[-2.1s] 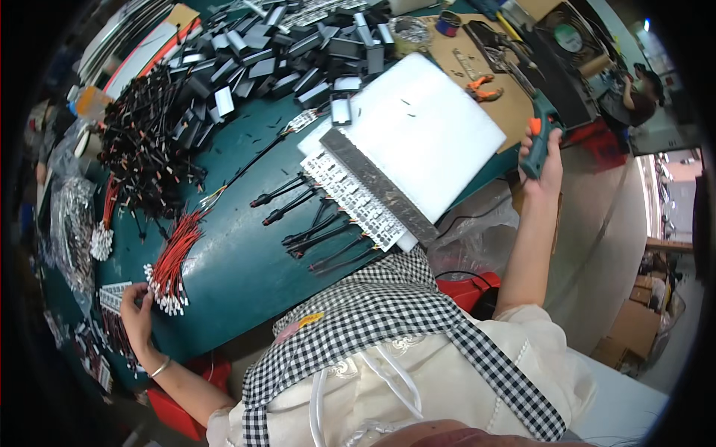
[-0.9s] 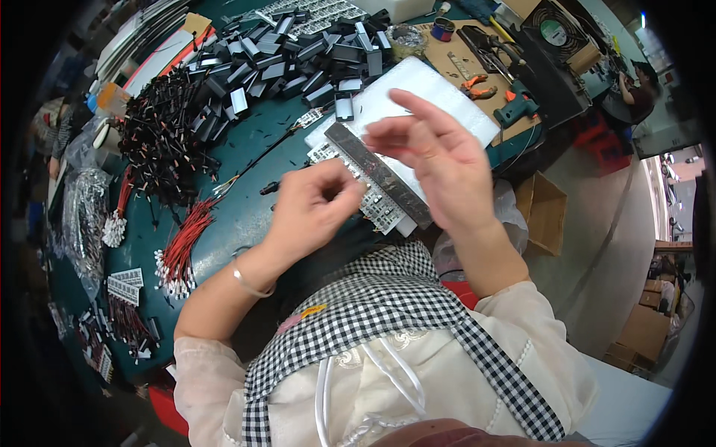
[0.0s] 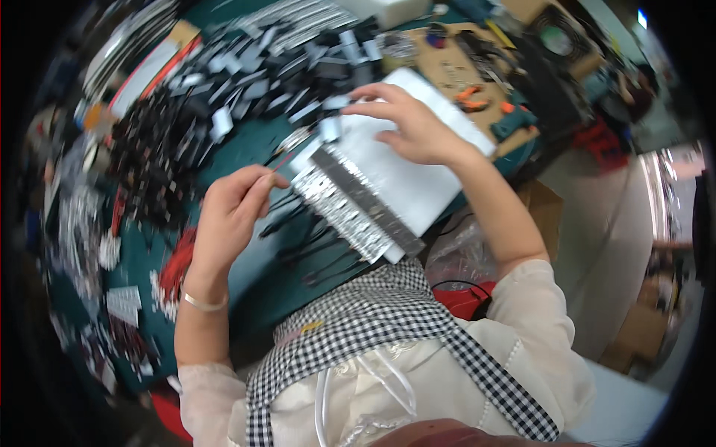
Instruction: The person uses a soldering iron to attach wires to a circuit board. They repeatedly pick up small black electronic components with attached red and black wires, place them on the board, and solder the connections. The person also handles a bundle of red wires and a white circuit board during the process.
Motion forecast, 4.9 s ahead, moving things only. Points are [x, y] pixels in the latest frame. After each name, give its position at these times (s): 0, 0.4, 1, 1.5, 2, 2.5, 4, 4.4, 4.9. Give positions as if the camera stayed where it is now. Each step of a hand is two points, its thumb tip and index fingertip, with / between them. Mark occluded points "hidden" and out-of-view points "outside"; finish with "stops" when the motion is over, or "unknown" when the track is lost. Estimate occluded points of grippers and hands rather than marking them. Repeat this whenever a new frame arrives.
black plastic housing: [330, 129] [328, 133] [307, 203] [312, 206] [319, 204] [326, 201] [240, 249] stops
black plastic housing: hidden hidden hidden hidden hidden hidden [280, 97] [289, 120] [300, 312]
red and black wire with white plug: [282, 179] [285, 185] [289, 206] [291, 206] [298, 210] [295, 209] [243, 224] stops
red and black wire with white plug: hidden hidden hidden hidden hidden hidden hidden [170, 265] [214, 279]
left hand: [268, 174]/[282, 183] [276, 186]/[275, 186] [279, 218]/[274, 213] [282, 215]/[280, 209] [287, 224]/[283, 220] [287, 220]/[283, 214] [177, 282]/[171, 279] [161, 284]/[156, 287] [201, 297]/[208, 288]
right hand: [385, 133]/[350, 113] [348, 131]/[319, 130] [326, 213]/[295, 188] [325, 219]/[295, 191] [327, 219]/[297, 191] [330, 217]/[296, 192] [284, 108]/[277, 100] [291, 135]/[275, 114] [307, 324]/[270, 306]

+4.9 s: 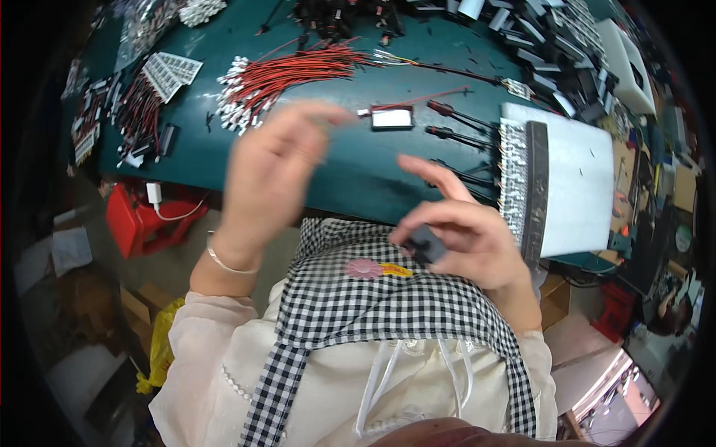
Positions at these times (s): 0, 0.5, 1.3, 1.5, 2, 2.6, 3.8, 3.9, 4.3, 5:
black plastic housing: [425, 244] [493, 178] [509, 211] [530, 199] [514, 193] [483, 201] [417, 83] stops
black plastic housing: hidden hidden hidden hidden hidden hidden [541, 45] [559, 79] [489, 203] [494, 206]
red and black wire with white plug: [364, 125] [422, 154] [438, 188] [444, 195] [446, 193] [476, 194] [443, 85] stops
red and black wire with white plug: [341, 136] [366, 156] [345, 142] [345, 142] [345, 142] [345, 142] [345, 142] [345, 142] [377, 163] [462, 194]
left hand: [321, 129]/[338, 126] [338, 157]/[344, 136] [457, 199]/[461, 192] [469, 198]/[471, 198] [475, 194]/[475, 195] [483, 197]/[490, 192] [353, 83]/[350, 72] [328, 122]/[327, 107] [382, 170]/[376, 162] [447, 188]/[449, 185]
right hand: [433, 266]/[414, 216] [488, 198]/[494, 155] [512, 233]/[524, 173] [552, 227]/[553, 163] [538, 218]/[534, 160] [482, 227]/[515, 182] [543, 56]/[545, 49] [560, 85]/[558, 75] [477, 225]/[476, 177] [470, 224]/[475, 178]

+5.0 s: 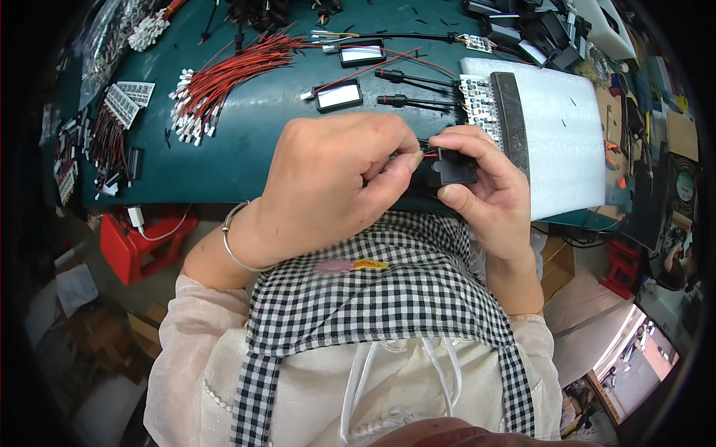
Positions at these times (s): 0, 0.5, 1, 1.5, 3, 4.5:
black plastic housing: [455, 168] [445, 172] [441, 176] [401, 107] [361, 31] [361, 31]
black plastic housing: hidden hidden hidden hidden [485, 145] [475, 170]
red and black wire with white plug: [398, 158] [404, 160] [443, 158] [442, 79] [379, 17] [379, 17]
red and black wire with white plug: hidden hidden hidden hidden [195, 86] [400, 159]
left hand: [401, 157]/[402, 153] [408, 160]/[421, 119] [426, 153]/[430, 120] [391, 77]/[392, 90] [167, 99]/[167, 100] [414, 160]/[413, 160]
right hand: [436, 193]/[435, 141] [426, 195]/[441, 138] [441, 174]/[455, 143] [510, 73]/[509, 67] [493, 175]/[481, 121] [477, 195]/[470, 140]

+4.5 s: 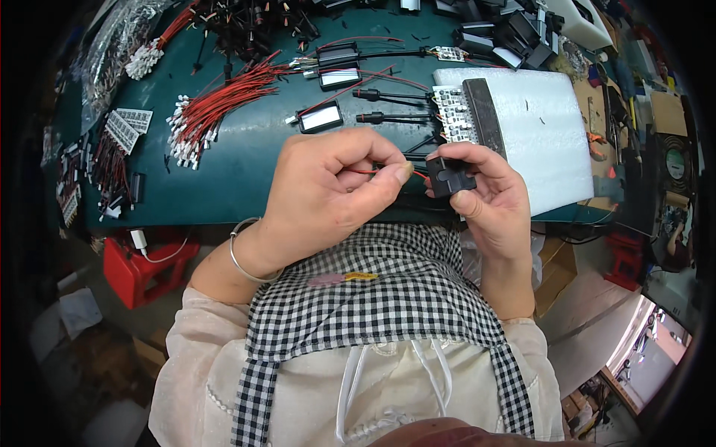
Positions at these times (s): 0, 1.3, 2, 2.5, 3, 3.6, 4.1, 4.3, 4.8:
black plastic housing: [450, 175] [456, 178] [436, 199] [367, 96] [344, 74] stops
black plastic housing: hidden hidden hidden hidden outside [489, 97] [478, 180] [464, 182] [417, 182]
red and black wire with white plug: [375, 172] [379, 169] [415, 176] [411, 66] [373, 54] stops
red and black wire with white plug: hidden hidden hidden hidden hidden [221, 109] [236, 171] [238, 169] [343, 168]
left hand: [388, 171]/[388, 171] [392, 165]/[386, 164] [428, 178]/[423, 166] [365, 69]/[351, 74] [326, 60]/[314, 54] [184, 135]/[176, 138] [197, 190]/[191, 182] [232, 178]/[223, 155] [343, 168]/[345, 161]
right hand: [451, 198]/[443, 147] [444, 205]/[445, 152] [439, 188]/[443, 166] [499, 61]/[491, 55] [398, 3]/outside [494, 121]/[488, 72] [479, 213]/[474, 151] [465, 212]/[455, 160] [421, 204]/[408, 158]

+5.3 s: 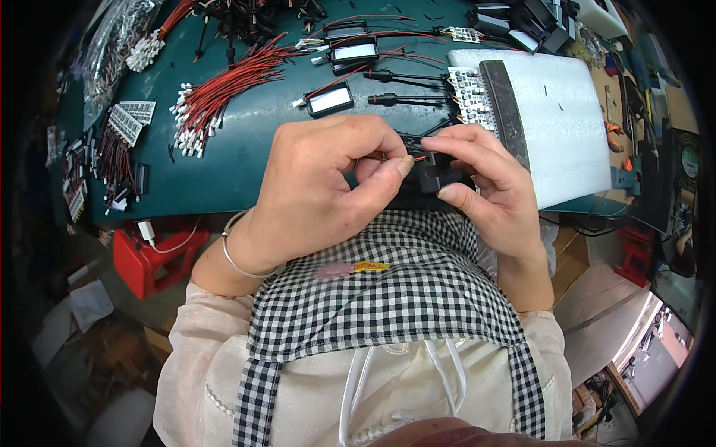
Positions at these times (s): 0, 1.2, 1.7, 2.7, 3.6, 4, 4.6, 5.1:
black plastic housing: [440, 172] [442, 175] [433, 175] [355, 108] [335, 95] stops
black plastic housing: hidden hidden hidden hidden [521, 24] [544, 78] [498, 189] [438, 153]
red and black wire with white plug: [386, 160] [383, 168] [406, 162] [397, 85] [353, 76] stops
red and black wire with white plug: hidden hidden hidden hidden [225, 94] [222, 104] [256, 145] [279, 159]
left hand: [394, 164]/[387, 159] [387, 170]/[383, 168] [397, 166]/[409, 124] [348, 99]/[348, 83] [191, 115]/[180, 111] [188, 142]/[183, 139] [188, 159]/[192, 160] [322, 157]/[314, 150]
right hand: [437, 194]/[428, 144] [438, 193]/[425, 147] [431, 196]/[431, 147] [484, 79]/[487, 75] [524, 30]/[523, 22] [548, 96]/[541, 71] [475, 209]/[478, 142] [469, 140]/[416, 134]

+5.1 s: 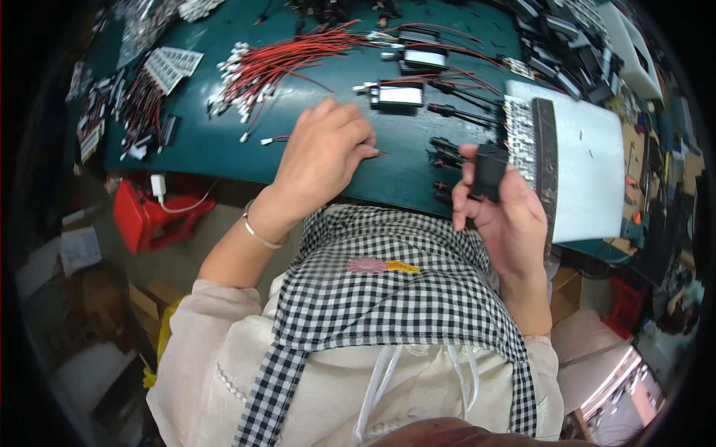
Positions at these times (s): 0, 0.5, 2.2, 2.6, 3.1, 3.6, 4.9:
black plastic housing: [489, 172] [497, 189] [455, 178] [413, 85] [410, 82] [410, 82] hidden
black plastic housing: hidden hidden hidden hidden [554, 37] [603, 91] [489, 207]
red and black wire with white plug: [327, 141] [431, 165] [484, 171] [457, 90] [434, 74] [434, 74] hidden
red and black wire with white plug: hidden hidden hidden hidden hidden [275, 87] [474, 205]
left hand: [370, 150]/[365, 141] [442, 166]/[448, 161] [473, 212]/[464, 160] [418, 105]/[394, 66] [366, 72]/[347, 29] [271, 117]/[254, 115] [473, 208]/[467, 205]
right hand: [518, 167]/[468, 149] [515, 180]/[489, 174] [510, 177]/[522, 175] [549, 114]/[555, 102] [552, 42]/[563, 34] [601, 85]/[590, 65] [498, 202]/[500, 184]

